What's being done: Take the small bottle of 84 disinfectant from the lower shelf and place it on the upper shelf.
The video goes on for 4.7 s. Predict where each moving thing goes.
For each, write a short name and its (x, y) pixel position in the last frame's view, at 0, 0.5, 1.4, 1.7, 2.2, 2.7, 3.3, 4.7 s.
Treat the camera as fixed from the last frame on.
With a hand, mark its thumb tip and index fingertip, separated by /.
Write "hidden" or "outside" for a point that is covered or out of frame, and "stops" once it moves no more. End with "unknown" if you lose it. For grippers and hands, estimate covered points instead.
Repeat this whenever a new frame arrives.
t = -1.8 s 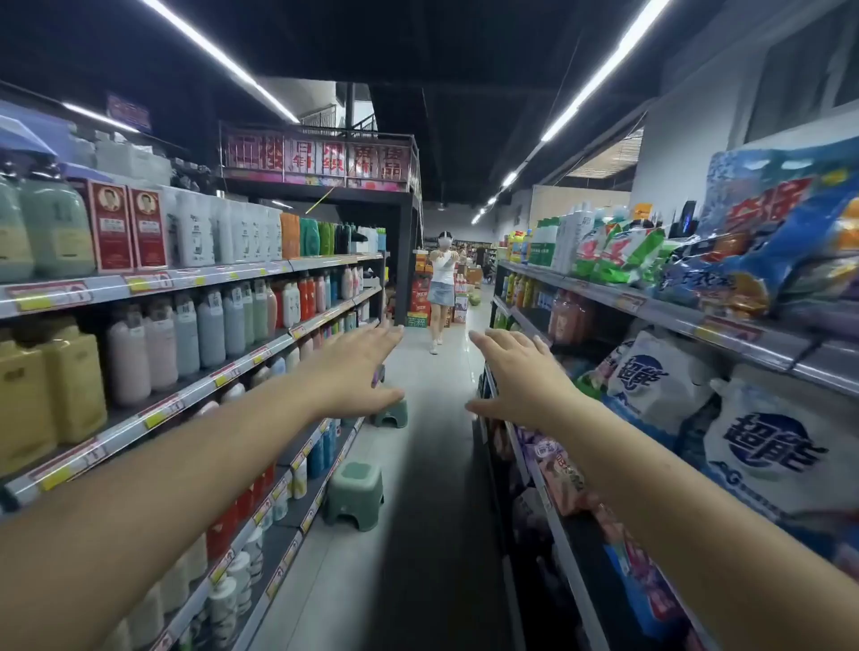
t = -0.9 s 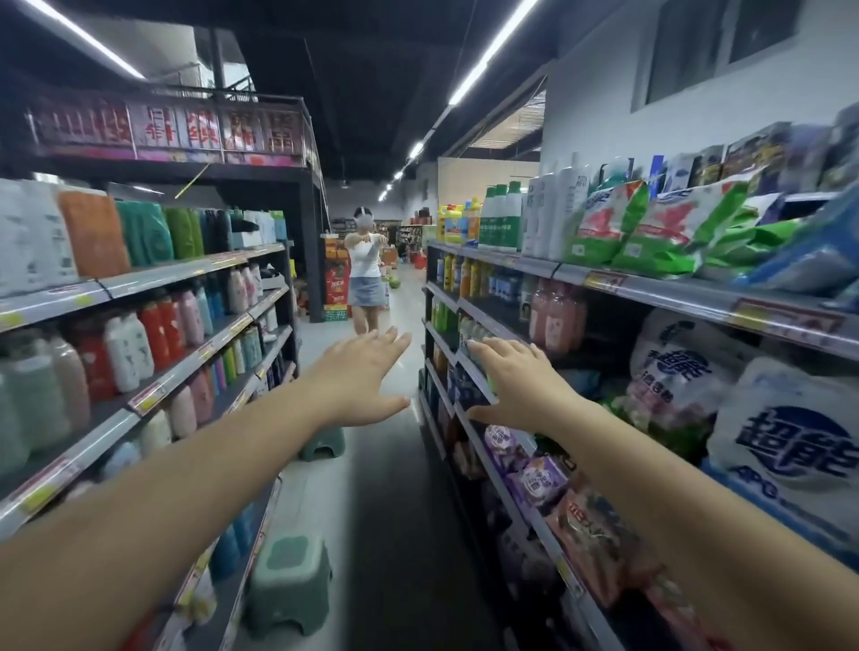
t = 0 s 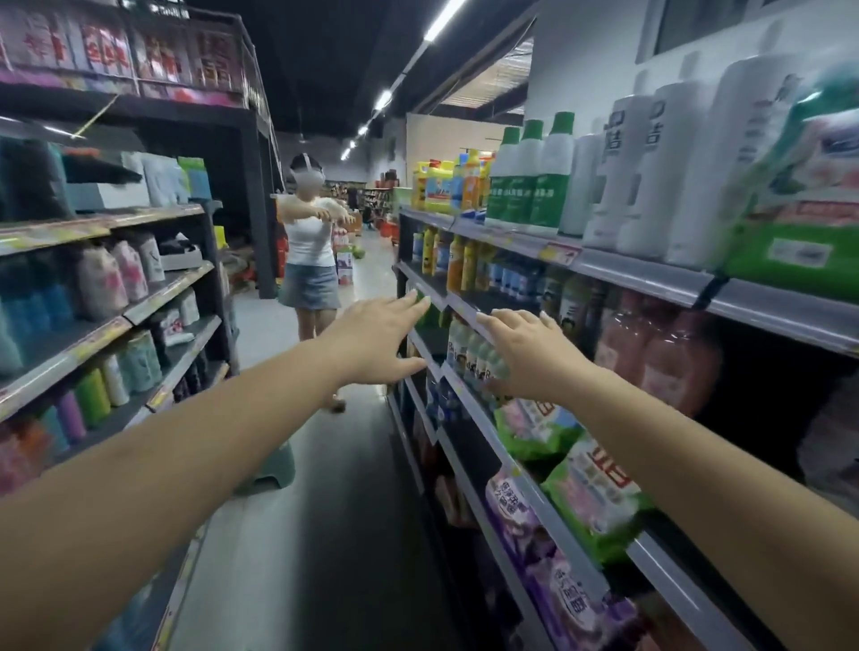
small 84 disinfectant bottle with red cap: hidden (576, 309) (576, 309) (576, 309) (574, 306) (559, 295) stops
left hand: (429, 356)/(433, 288) (443, 316)/(453, 274) (527, 324)/(544, 297) (539, 328)/(560, 304) (555, 324)/(567, 318) (554, 311)/(557, 304) (556, 310)/(551, 314) (552, 310)/(553, 312)
right hand: (477, 382)/(475, 305) (458, 332)/(463, 285) (520, 335)/(530, 306) (549, 338)/(565, 318) (562, 337)/(579, 330) (549, 315)/(558, 316) (543, 320)/(556, 315) (544, 326)/(568, 307)

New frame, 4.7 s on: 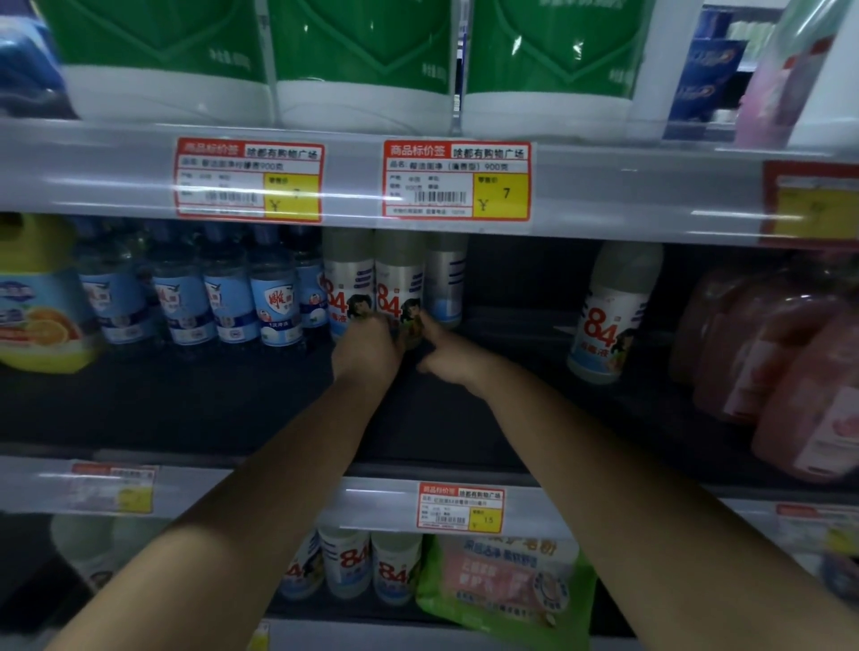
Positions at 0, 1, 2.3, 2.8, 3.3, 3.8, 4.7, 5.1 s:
small 84 disinfectant bottle with red cap: (615, 309) (615, 309) (588, 303) (493, 295) (478, 293) (455, 286) stops
left hand: (402, 329)/(389, 331) (403, 335)/(398, 338) (574, 342)/(560, 309) (483, 332)/(469, 301) (475, 349)/(454, 343) (454, 336)/(435, 341) (437, 334)/(422, 338) (438, 333)/(423, 339)
right hand: (419, 372)/(417, 306) (416, 356)/(412, 293) (567, 327)/(591, 306) (481, 321)/(502, 298) (477, 337)/(493, 328) (460, 348)/(467, 316) (459, 359)/(467, 311) (458, 360)/(469, 310)

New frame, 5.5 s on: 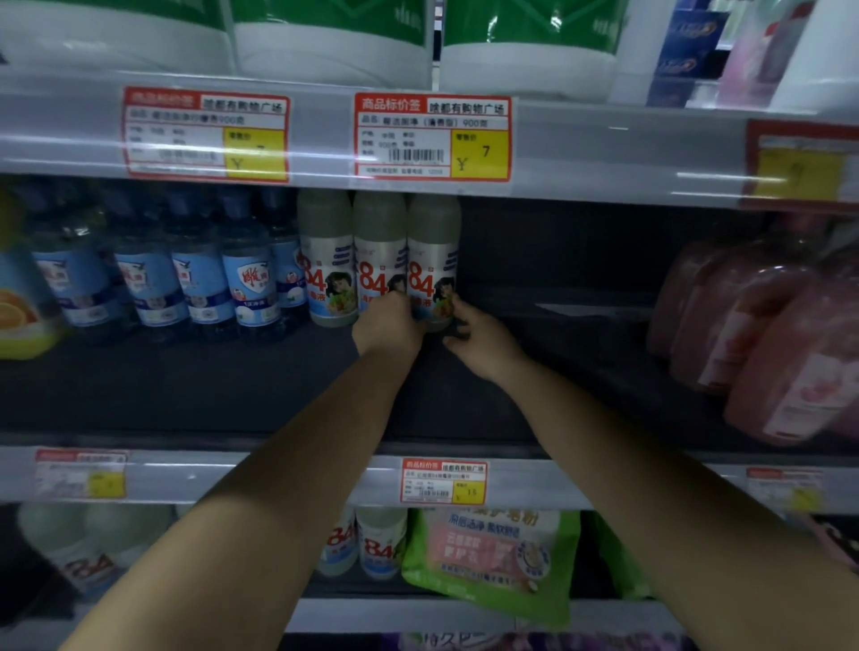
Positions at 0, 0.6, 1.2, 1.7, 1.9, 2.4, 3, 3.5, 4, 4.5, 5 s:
small 84 disinfectant bottle with red cap: (380, 541) (380, 541) (380, 541) (380, 527) (378, 529) (356, 573) (327, 577) (370, 404) (429, 338) (431, 321) (427, 313)
left hand: (415, 319)/(405, 319) (396, 397)/(347, 305) (353, 558)/(349, 524) (366, 549)/(363, 510) (364, 549)/(362, 512) (364, 603)/(344, 552) (335, 616)/(299, 557) (375, 459)/(330, 375) (419, 369)/(405, 299) (450, 377)/(415, 309) (440, 382)/(404, 313)
right hand: (441, 340)/(450, 288) (401, 410)/(426, 319) (410, 561)/(413, 539) (361, 515)/(383, 475) (361, 517)/(381, 479) (343, 603)/(354, 534) (295, 643)/(317, 516) (322, 477)/(353, 333) (389, 358)/(424, 280) (394, 280)/(445, 249) (399, 279)/(448, 245)

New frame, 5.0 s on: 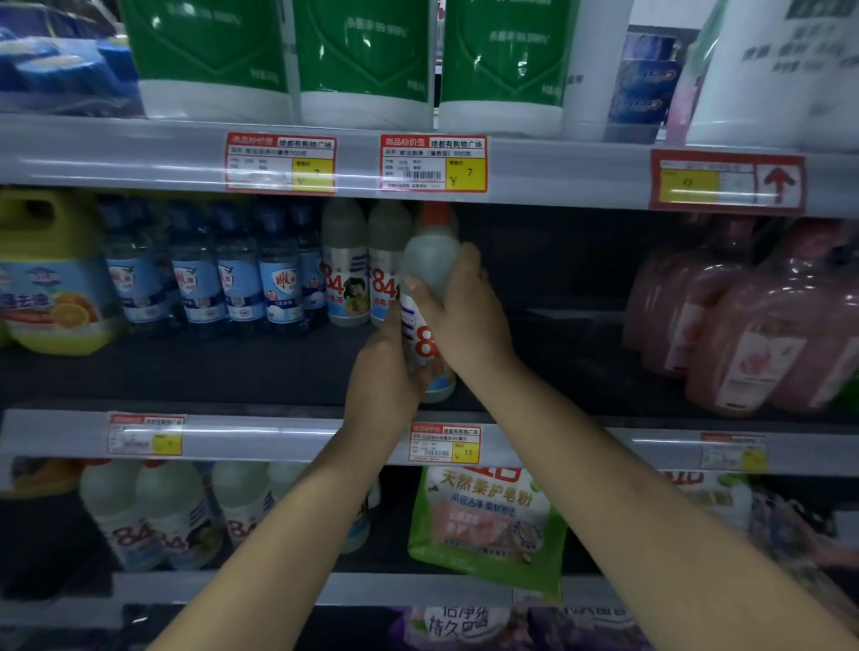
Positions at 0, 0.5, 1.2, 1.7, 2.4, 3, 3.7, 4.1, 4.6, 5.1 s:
small 84 disinfectant bottle with red cap: (429, 303) (439, 291) (439, 287) (436, 282) (435, 279) (435, 277) (432, 269) stops
small 84 disinfectant bottle with red cap: (356, 523) (356, 523) hidden hidden hidden hidden hidden hidden (340, 496) (344, 491)
left hand: (440, 361)/(411, 305) (442, 356)/(424, 319) (441, 352)/(420, 344) (425, 351)/(426, 328) (434, 353)/(433, 328) (431, 352)/(427, 305) (419, 346)/(418, 296) (361, 477)/(354, 429) (332, 506)/(314, 473) (347, 518)/(321, 469)
right hand: (407, 273)/(446, 248) (440, 340)/(456, 316) (454, 349)/(454, 347) (448, 355)/(447, 329) (434, 365)/(443, 306) (430, 366)/(446, 303) (432, 348)/(443, 294) (375, 481)/(353, 477) (342, 489)/(357, 446) (333, 508)/(343, 466)

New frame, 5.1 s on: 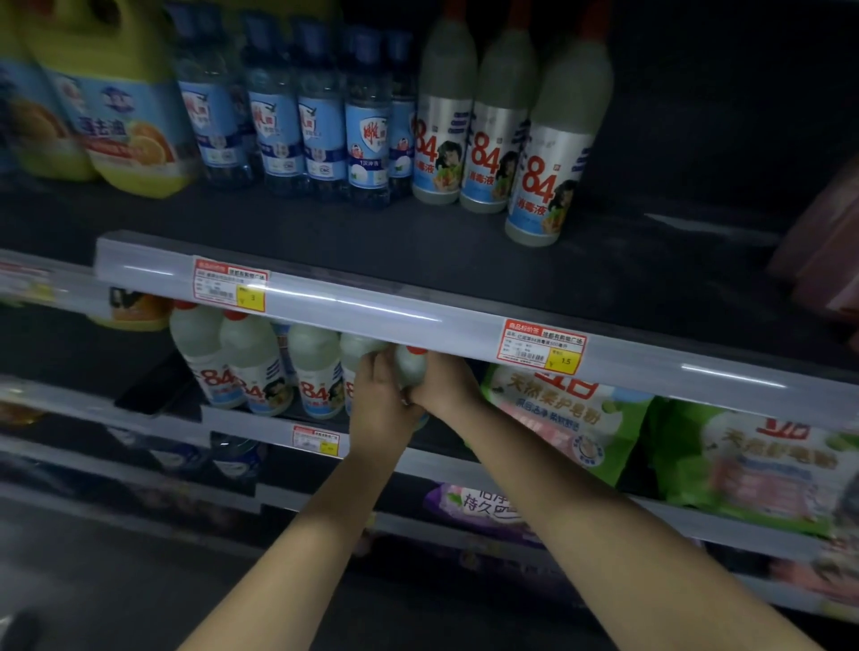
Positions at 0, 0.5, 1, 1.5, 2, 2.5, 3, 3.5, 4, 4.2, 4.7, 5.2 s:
small 84 disinfectant bottle with red cap: (412, 376) (388, 410) (356, 343) (451, 151) (482, 150) (474, 152) (479, 143) (490, 140) (495, 140) (494, 142) (497, 120) (497, 120)
left hand: (412, 401)/(391, 351) (416, 437)/(380, 391) (378, 396)/(331, 323) (466, 207)/(429, 118) (491, 205)/(471, 121) (471, 226)/(453, 170) (462, 223)/(448, 220) (471, 232)/(472, 191) (470, 243)/(475, 183) (465, 242)/(471, 184) (422, 252)/(425, 183) (337, 395)/(334, 363)
right hand: (399, 389)/(411, 352) (379, 433)/(389, 367) (320, 379)/(337, 272) (407, 182)/(443, 73) (440, 139)/(501, 92) (472, 203)/(489, 180) (492, 207)/(493, 169) (477, 229)/(504, 170) (474, 240)/(510, 171) (475, 243)/(508, 172) (450, 254)/(453, 185) (386, 383)/(384, 354)

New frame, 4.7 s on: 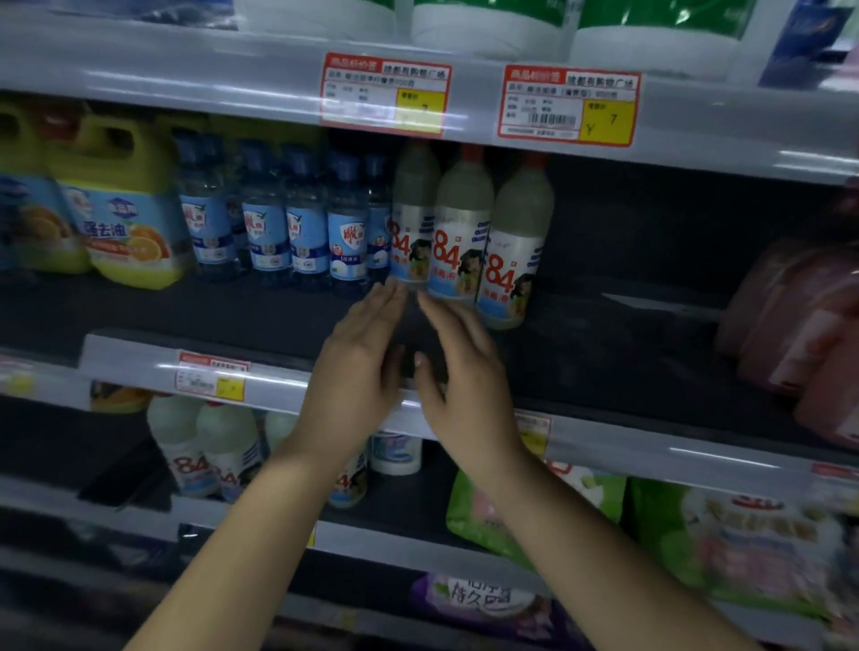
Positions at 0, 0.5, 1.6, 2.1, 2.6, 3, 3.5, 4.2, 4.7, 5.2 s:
small 84 disinfectant bottle with red cap: (348, 478) (348, 478) (315, 484) (268, 451) (279, 269) (365, 257) (391, 245) (392, 236) (395, 231) (400, 227)
left hand: (395, 342)/(398, 282) (315, 480)/(313, 447) (335, 510)/(310, 462) (293, 475)/(264, 423) (311, 321)/(266, 248) (365, 302)/(340, 239) (393, 319)/(379, 269) (385, 290)/(362, 260) (387, 293)/(382, 283) (400, 287)/(393, 280)
right hand: (420, 346)/(420, 286) (365, 465)/(363, 436) (313, 508)/(314, 451) (247, 484)/(245, 383) (245, 305)/(258, 177) (311, 271)/(355, 204) (359, 266)/(405, 227) (391, 289)/(411, 256) (399, 288)/(415, 241) (397, 287)/(408, 252)

